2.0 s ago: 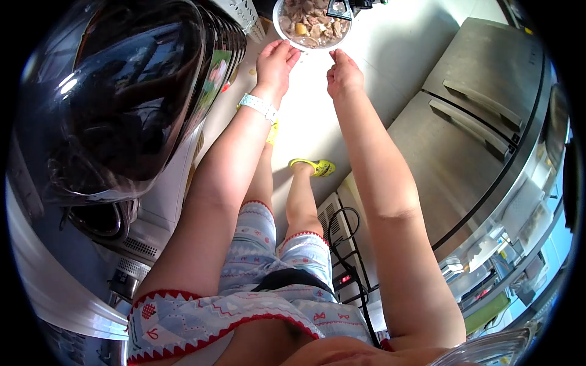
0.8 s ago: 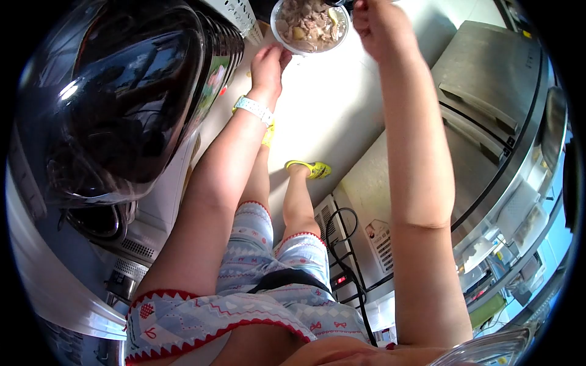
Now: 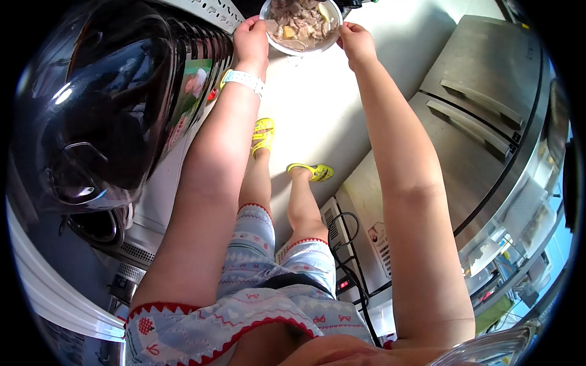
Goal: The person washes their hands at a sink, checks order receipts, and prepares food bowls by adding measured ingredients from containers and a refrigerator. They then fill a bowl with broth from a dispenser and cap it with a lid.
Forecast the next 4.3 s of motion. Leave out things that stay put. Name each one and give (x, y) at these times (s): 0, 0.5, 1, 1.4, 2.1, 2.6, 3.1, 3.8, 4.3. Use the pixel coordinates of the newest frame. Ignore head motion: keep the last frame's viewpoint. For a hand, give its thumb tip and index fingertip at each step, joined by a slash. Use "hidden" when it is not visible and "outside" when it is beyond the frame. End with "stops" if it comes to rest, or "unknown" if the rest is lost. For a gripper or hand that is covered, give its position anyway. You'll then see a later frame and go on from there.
white plastic bowl of meat and broth: (300, 22) (304, 32) (313, 44) (324, 62) (440, 231) (451, 288) (445, 286) stops
left hand: (261, 20)/(263, 17) (267, 30)/(267, 25) (276, 42)/(277, 41) (287, 56)/(290, 56) (427, 208)/(429, 202) (459, 277)/(458, 274) (454, 274)/(453, 272) stops
right hand: (338, 26)/(336, 25) (338, 39)/(339, 40) (345, 56)/(348, 57) (355, 79)/(357, 79) (438, 248)/(438, 243) (440, 295)/(440, 293) (435, 295)/(433, 293) (434, 286)/(437, 283) (410, 319)/(411, 314)

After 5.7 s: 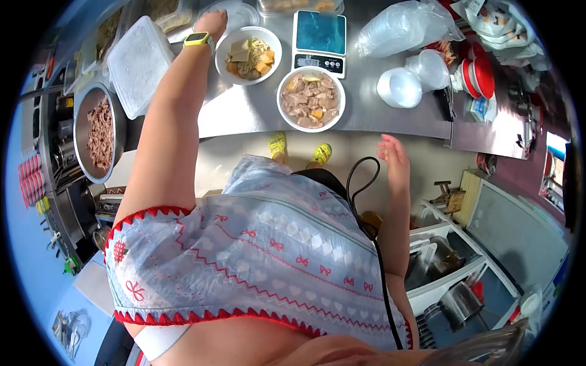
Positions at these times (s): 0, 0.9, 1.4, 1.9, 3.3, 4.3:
clear round plastic lid: (231, 17) (308, 98) (311, 100) (314, 100) (319, 95) (321, 95)
left hand: (221, 20)/(220, 20) (279, 107)/(275, 98) (282, 113)/(278, 96) (317, 133)/(296, 89) (290, 87)/(291, 67) (296, 85)/(292, 67)
right hand: (391, 143)/(383, 137) (342, 97)/(343, 82) (341, 99)/(340, 87) (304, 82)/(301, 67) (342, 112)/(344, 104) (343, 99)/(354, 80)

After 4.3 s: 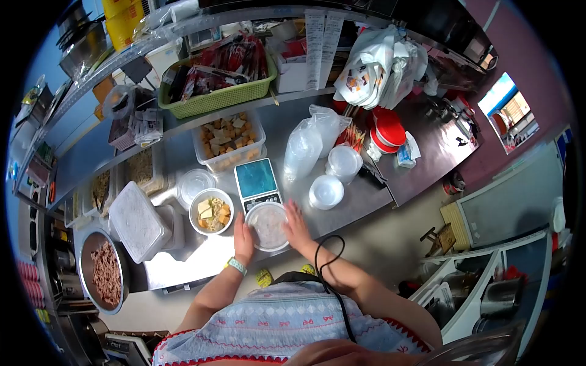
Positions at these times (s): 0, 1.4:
left hand: (247, 225)/(242, 213) (260, 251)/(260, 249)
right hand: (283, 223)/(285, 205) outside

